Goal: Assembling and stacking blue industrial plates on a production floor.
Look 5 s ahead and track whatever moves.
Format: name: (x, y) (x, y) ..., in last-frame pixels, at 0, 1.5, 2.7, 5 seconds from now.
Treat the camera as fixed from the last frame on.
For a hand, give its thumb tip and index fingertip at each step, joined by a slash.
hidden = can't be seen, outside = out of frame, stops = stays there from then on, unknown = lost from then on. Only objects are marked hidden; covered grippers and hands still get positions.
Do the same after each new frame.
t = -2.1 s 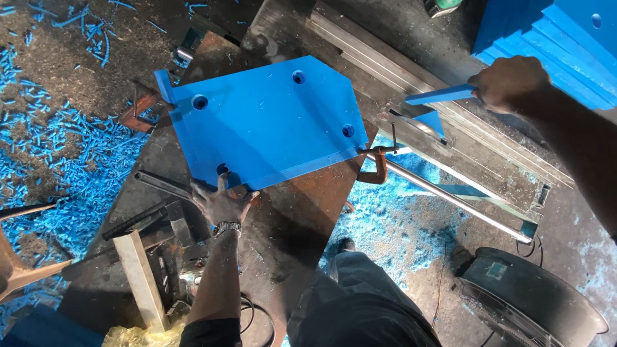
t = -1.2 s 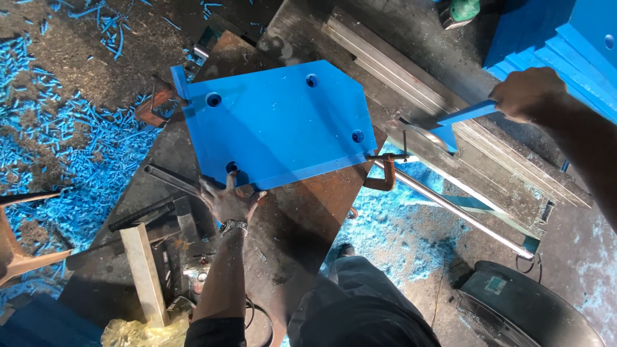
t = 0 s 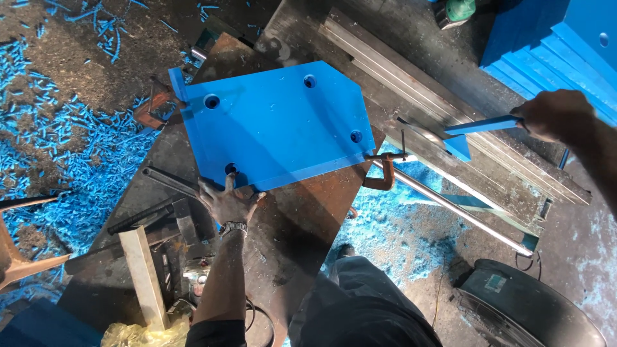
blue plate with four holes and a cut corner: (277, 125) (272, 121) (301, 117) (301, 117)
long blue plastic strip: (503, 122) (587, 277) (603, 301) hidden
left hand: (264, 195)/(231, 172) (276, 196)/(240, 171) outside unknown
right hand: (524, 127)/(525, 118) (598, 299)/(600, 298) outside/(575, 339) (597, 59)/(587, 60)

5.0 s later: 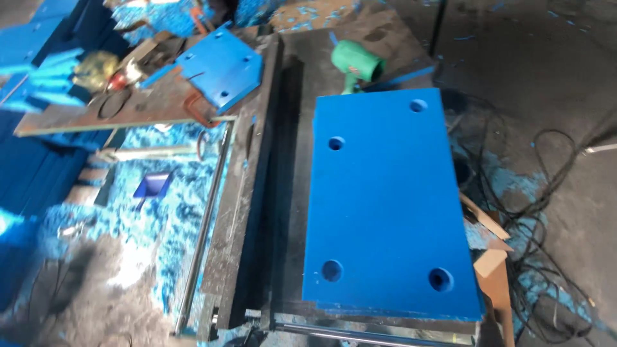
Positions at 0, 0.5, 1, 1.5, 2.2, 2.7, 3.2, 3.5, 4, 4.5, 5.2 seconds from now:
long blue plastic strip: hidden outside outside outside outside (47, 84) (98, 37) stops

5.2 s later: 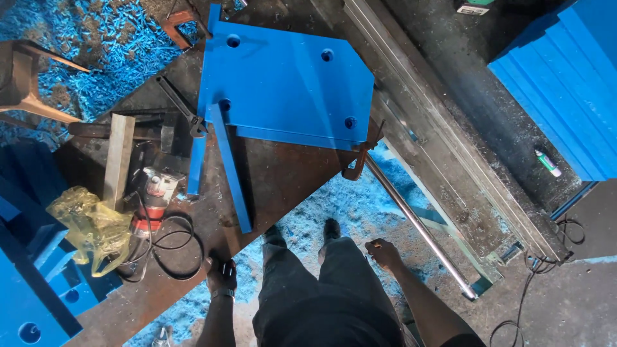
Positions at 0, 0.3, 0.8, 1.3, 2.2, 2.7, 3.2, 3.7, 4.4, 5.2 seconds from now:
blue plate with four holes and a cut corner: (286, 85) (286, 85) (286, 85) (286, 85) (286, 85) (286, 85) (286, 85) (286, 85) (353, 167) (354, 163)
long blue plastic strip: (231, 169) (231, 169) (231, 169) (231, 169) (231, 169) (231, 169) (231, 169) (231, 169) (231, 169) (291, 246)
left hand: (212, 257)/(214, 250) (207, 265)/(212, 258) (212, 268)/(214, 262) (211, 266)/(217, 260) (225, 279)/(228, 269) (251, 294)/(244, 283) (253, 315)/(254, 306) (267, 336)/(269, 326) (278, 346)/(283, 341) (308, 256)/(291, 257)
right hand: (366, 243)/(368, 245) (377, 245)/(379, 247) (378, 241)/(381, 243) (368, 245)/(371, 247) (363, 250)/(368, 250) (393, 248)/(395, 249) (441, 236)/(437, 236) (448, 195)/(444, 191) (406, 150)/(417, 141) (402, 142)/(410, 131)

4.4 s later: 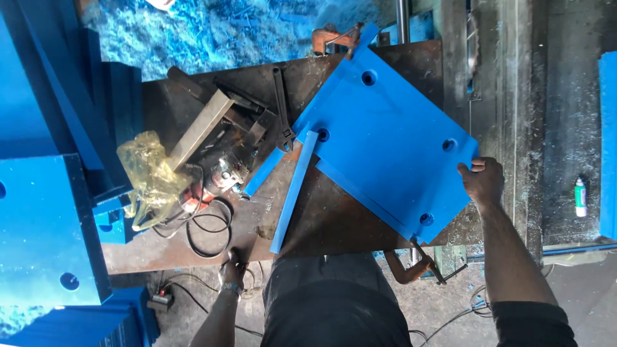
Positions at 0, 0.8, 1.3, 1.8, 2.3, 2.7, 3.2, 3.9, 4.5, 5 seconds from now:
long blue plastic strip: (294, 192) (302, 179) (246, 204) (194, 212) (200, 190) (182, 206) (205, 188) (211, 197) stops
black adjustable wrench: (282, 109) (282, 109) (283, 105) (289, 107) (231, 166) (225, 180) (225, 183) (228, 189) stops
red and silver trim router with cord: (212, 186) (212, 186) (212, 186) (208, 187) (213, 176) (185, 166) (186, 176) (178, 186) stops
left hand: (230, 248)/(236, 247) (304, 198)/(289, 189) (254, 208)/(242, 208) (201, 212)/(186, 210) (207, 199)/(187, 184) (186, 195)/(158, 187) (207, 196)/(185, 178) (292, 175)/(283, 162) (326, 159)/(318, 128) (322, 171)/(322, 136)
right hand: (458, 166)/(474, 163) (460, 155)/(477, 150) (291, 134)/(297, 122) (284, 134)/(291, 131) (230, 180)/(229, 177) (223, 186)/(226, 189) (242, 193)/(249, 191) (448, 165)/(459, 159) (454, 149)/(472, 132) (454, 147)/(471, 131)

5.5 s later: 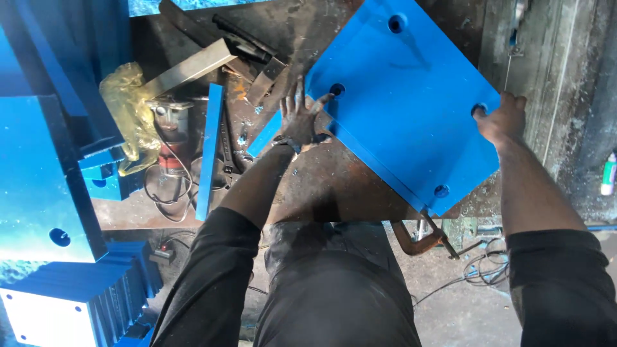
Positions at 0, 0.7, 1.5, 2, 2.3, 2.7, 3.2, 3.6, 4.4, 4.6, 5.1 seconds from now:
blue plate with four holes and a cut corner: (405, 106) (406, 104) (404, 110) (403, 112) (416, 112) (436, 130) (454, 140) (164, 302) outside outside outside
left hand: (332, 142)/(332, 93) (333, 142)/(331, 96) (332, 141)/(331, 97) (338, 131)/(332, 96) (349, 89)/(324, 61) (349, 107)/(339, 82) (172, 186)/(184, 158) (104, 339)/(129, 323) outside outside outside
right hand: (476, 111)/(503, 95) (481, 114)/(499, 100) (475, 112)/(492, 100) (477, 118)/(499, 102) (490, 135)/(515, 110) (525, 164)/(563, 143) outside (161, 307)/(158, 238) unknown

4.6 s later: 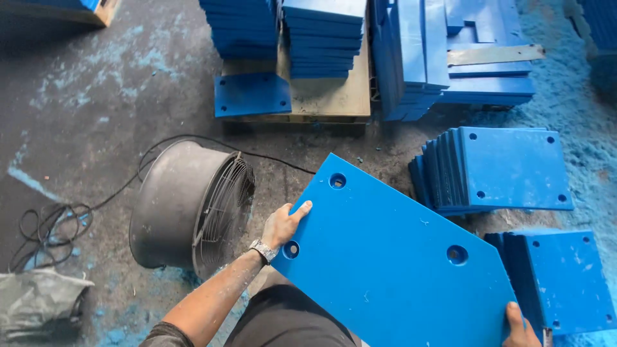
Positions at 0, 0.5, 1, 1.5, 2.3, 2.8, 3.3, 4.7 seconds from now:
blue plate with four holes and a cut corner: (390, 265) (342, 177) (282, 77) (255, 75) (250, 76) (252, 80) (253, 80) (251, 86)
left hand: (307, 203)/(296, 217) (257, 157)/(260, 179) (226, 72)/(226, 87) (218, 73)/(215, 81) (229, 82)/(216, 85) (229, 103)/(216, 90) (229, 103)/(218, 96) (224, 107)/(214, 104)
right hand: (508, 306)/(505, 310) (433, 156)/(431, 166) (344, 63)/(346, 75) (297, 68)/(301, 74) (281, 77)/(286, 76) (279, 79)/(286, 75) (280, 80)/(287, 76) (292, 100)/(292, 94)

